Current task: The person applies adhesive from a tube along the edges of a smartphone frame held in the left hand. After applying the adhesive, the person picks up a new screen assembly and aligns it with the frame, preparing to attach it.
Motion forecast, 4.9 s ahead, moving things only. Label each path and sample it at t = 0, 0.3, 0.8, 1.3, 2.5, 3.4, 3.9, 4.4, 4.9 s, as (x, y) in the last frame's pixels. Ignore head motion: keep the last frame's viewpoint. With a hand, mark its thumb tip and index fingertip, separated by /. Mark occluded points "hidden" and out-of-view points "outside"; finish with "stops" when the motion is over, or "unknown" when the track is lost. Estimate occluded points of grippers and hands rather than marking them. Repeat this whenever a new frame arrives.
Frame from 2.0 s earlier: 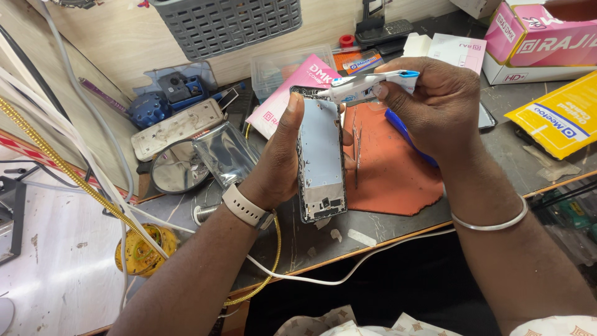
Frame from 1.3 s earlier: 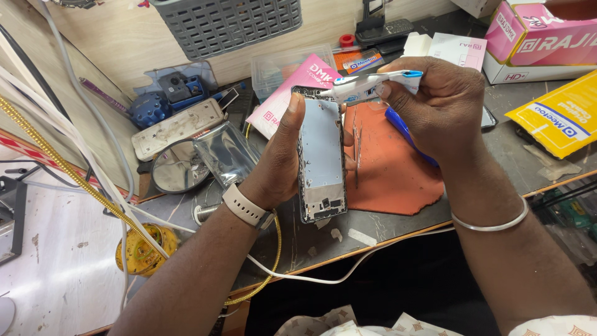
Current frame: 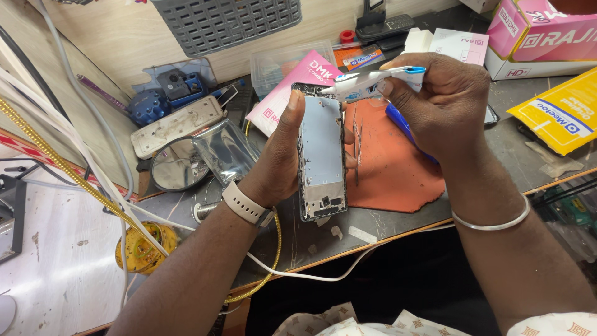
smartphone frame: (321, 152) (320, 152) (320, 151) (319, 152) (318, 150) (316, 149) (315, 148) (311, 144) (307, 140)
left hand: (294, 90)/(344, 107) (291, 96)/(342, 107) (287, 94)/(341, 107) (289, 97)/(342, 106) (283, 90)/(339, 102) (277, 86)/(337, 100) (272, 85)/(334, 98) (264, 88)/(329, 94) (258, 79)/(323, 90)

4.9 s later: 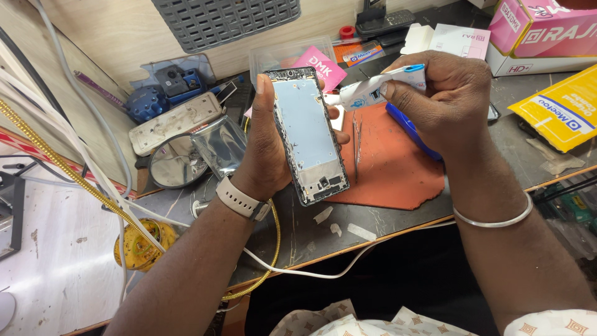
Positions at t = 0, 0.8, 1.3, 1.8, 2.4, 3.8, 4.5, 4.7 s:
smartphone frame: (306, 136) (300, 131) (298, 128) (296, 127) (295, 126) (275, 116) (250, 113) (245, 111)
white and blue adhesive tube: (373, 89) (371, 101) (372, 106) (373, 111) (378, 118) (402, 69) (355, 91) (356, 84)
left hand: (256, 74)/(322, 85) (244, 77)/(310, 86) (239, 75)/(304, 82) (237, 76)/(302, 83) (237, 77)/(301, 83) (184, 70)/(286, 59) (159, 69)/(256, 53) (153, 69)/(249, 53)
right hand: (388, 86)/(388, 76) (384, 97)/(383, 92) (384, 101)/(383, 98) (384, 108)/(383, 104) (387, 117)/(382, 109) (404, 69)/(429, 45) (364, 84)/(354, 98) (329, 120)/(341, 113)

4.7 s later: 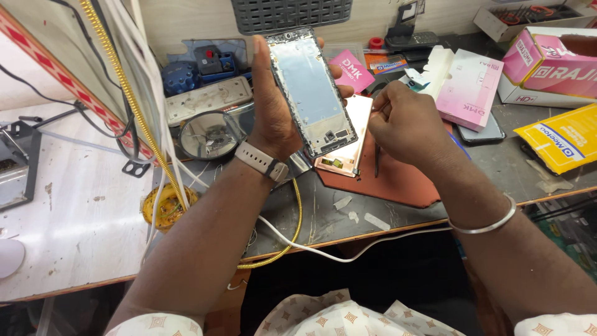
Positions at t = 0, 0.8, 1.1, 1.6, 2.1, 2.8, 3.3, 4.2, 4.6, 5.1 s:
smartphone frame: (310, 92) (295, 96) (309, 107) (338, 110) (337, 112) (285, 82) (301, 84) (322, 82) (346, 83) (363, 114)
black screen assembly with copper back: (354, 133) (354, 133) (354, 133) (354, 133) (354, 133) (354, 133) (354, 133) (337, 129) (432, 93) (456, 72)
left hand: (248, 40)/(320, 43) (253, 38)/(321, 41) (275, 41)/(337, 62) (299, 49)/(350, 72) (304, 50)/(353, 72) (233, 25)/(306, 31) (239, 26)/(312, 31) (251, 28)/(322, 37) (271, 30)/(333, 45) (341, 71)/(357, 87)
right hand: (372, 114)/(380, 111) (398, 112)/(403, 111) (422, 155)/(411, 163) (421, 175)/(424, 172) (416, 160)/(419, 192) (501, 121)/(482, 128) (358, 138)/(392, 109) (345, 117)/(365, 94) (451, 85)/(438, 83) (463, 75)/(443, 52)

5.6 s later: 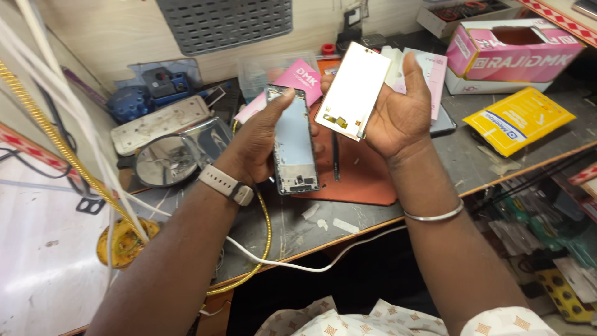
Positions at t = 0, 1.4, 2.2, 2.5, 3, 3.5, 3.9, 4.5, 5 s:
smartphone frame: (294, 140) (291, 149) (313, 164) stops
black screen assembly with copper back: (354, 91) (367, 104) (372, 99) (375, 101) (375, 105) (361, 110) (369, 101) (402, 97) (388, 98)
left hand: (289, 92)/(310, 117) (303, 113)/(310, 120) (311, 120)/(297, 125) (322, 138)/(321, 145) (327, 146)/(326, 158) (332, 150)/(329, 162) (315, 114)/(322, 122) (337, 164)/(343, 134) (315, 132)/(275, 99)
right hand: (411, 57)/(343, 58) (387, 66)/(376, 72) (396, 65)/(390, 61) (395, 66)/(391, 61) (394, 65)/(378, 66) (387, 67)/(368, 70) (390, 64)/(378, 65) (389, 66)/(381, 67) (392, 76)/(391, 71)

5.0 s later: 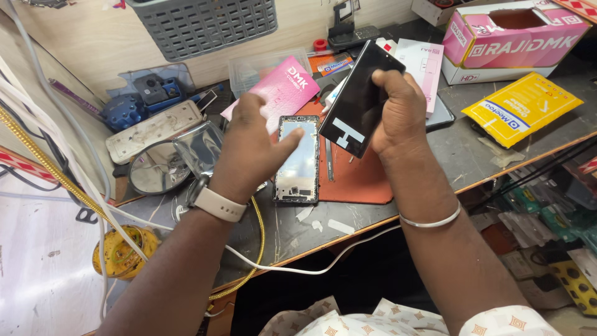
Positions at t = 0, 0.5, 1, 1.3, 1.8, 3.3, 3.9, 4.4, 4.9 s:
smartphone frame: (298, 160) (297, 159) (295, 158) (286, 142) (250, 137) (238, 144) stops
black screen assembly with copper back: (361, 98) (359, 83) (347, 72) (350, 66) (306, 113) (290, 122) stops
left hand: (303, 132)/(261, 101) (306, 156)/(266, 129) (299, 157)/(278, 140) (290, 137)/(284, 123) (237, 81)/(282, 85) (230, 83)/(289, 86) stops
right hand: (380, 72)/(379, 66) (376, 67)/(360, 71) (355, 86)/(343, 72) (358, 77)/(348, 66) (310, 121)/(305, 106) (293, 129)/(291, 115) (296, 131)/(299, 123) stops

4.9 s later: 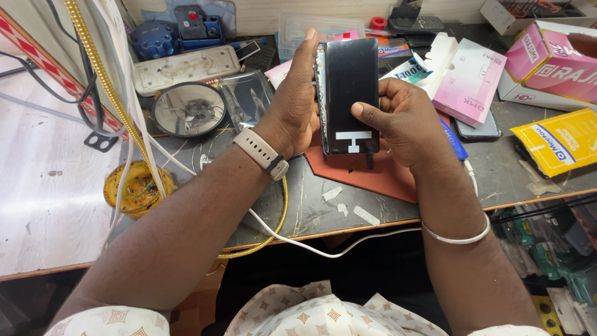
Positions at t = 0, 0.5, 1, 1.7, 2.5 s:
smartphone frame: (323, 99) (342, 99) (342, 97) (370, 67) (405, 47)
black screen assembly with copper back: (353, 96) (350, 95) (347, 92) (366, 67) hidden
left hand: (309, 34)/(358, 55) (330, 60)/(348, 67) (328, 44)/(352, 56) (332, 23)/(355, 45) (393, 129)/(378, 116)
right hand: (355, 108)/(360, 99) (353, 104)/(362, 86) (326, 123)/(368, 81) (375, 75)/(359, 79) (460, 53)/(386, 49)

